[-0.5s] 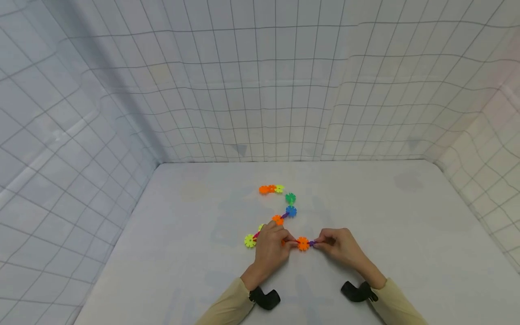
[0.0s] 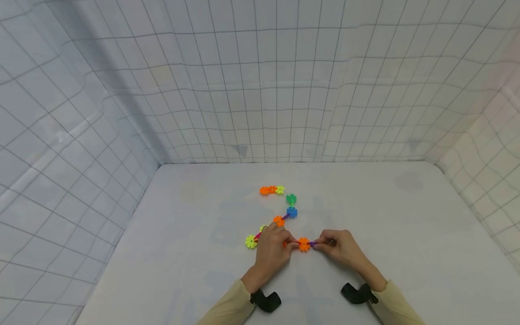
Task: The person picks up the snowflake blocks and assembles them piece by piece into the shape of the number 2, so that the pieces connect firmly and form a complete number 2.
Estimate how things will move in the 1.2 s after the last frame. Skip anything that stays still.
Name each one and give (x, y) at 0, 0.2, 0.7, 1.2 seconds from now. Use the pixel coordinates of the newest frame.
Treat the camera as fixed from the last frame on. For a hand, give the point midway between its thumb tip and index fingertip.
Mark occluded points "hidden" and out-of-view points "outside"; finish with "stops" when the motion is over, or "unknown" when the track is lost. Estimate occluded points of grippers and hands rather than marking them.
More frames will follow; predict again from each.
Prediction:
left hand: (289, 243) (289, 243) (244, 226) (242, 239)

